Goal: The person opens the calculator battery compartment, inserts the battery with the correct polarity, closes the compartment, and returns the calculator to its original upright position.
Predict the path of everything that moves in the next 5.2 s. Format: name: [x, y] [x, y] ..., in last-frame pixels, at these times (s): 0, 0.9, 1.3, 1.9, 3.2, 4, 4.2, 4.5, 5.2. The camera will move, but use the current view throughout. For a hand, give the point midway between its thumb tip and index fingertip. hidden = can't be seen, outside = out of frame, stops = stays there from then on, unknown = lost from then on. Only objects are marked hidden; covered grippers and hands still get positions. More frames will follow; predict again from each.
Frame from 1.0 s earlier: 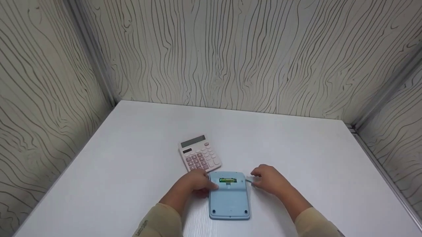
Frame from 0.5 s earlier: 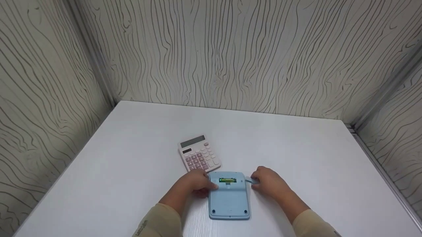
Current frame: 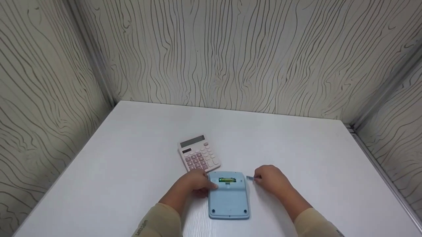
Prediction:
light blue battery cover: [253, 178] [241, 171] [229, 173] [226, 176] [225, 179] stops
right hand: [260, 185] [248, 179] [237, 181] [231, 185] [231, 190] [231, 189] [236, 184] [243, 183] [244, 183]

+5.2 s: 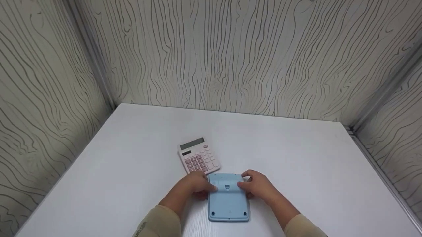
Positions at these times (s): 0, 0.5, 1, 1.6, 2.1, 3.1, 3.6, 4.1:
light blue calculator: [228, 197] [231, 196] [232, 186] [230, 184] [226, 184] [224, 170] [228, 168] [235, 161]
light blue battery cover: [227, 182] [229, 180] [230, 171] hidden hidden hidden hidden hidden
left hand: [219, 194] [220, 192] [221, 181] [227, 169] unknown
right hand: [244, 186] [245, 183] [247, 173] [237, 165] [229, 168] [235, 173] [244, 172] [254, 162]

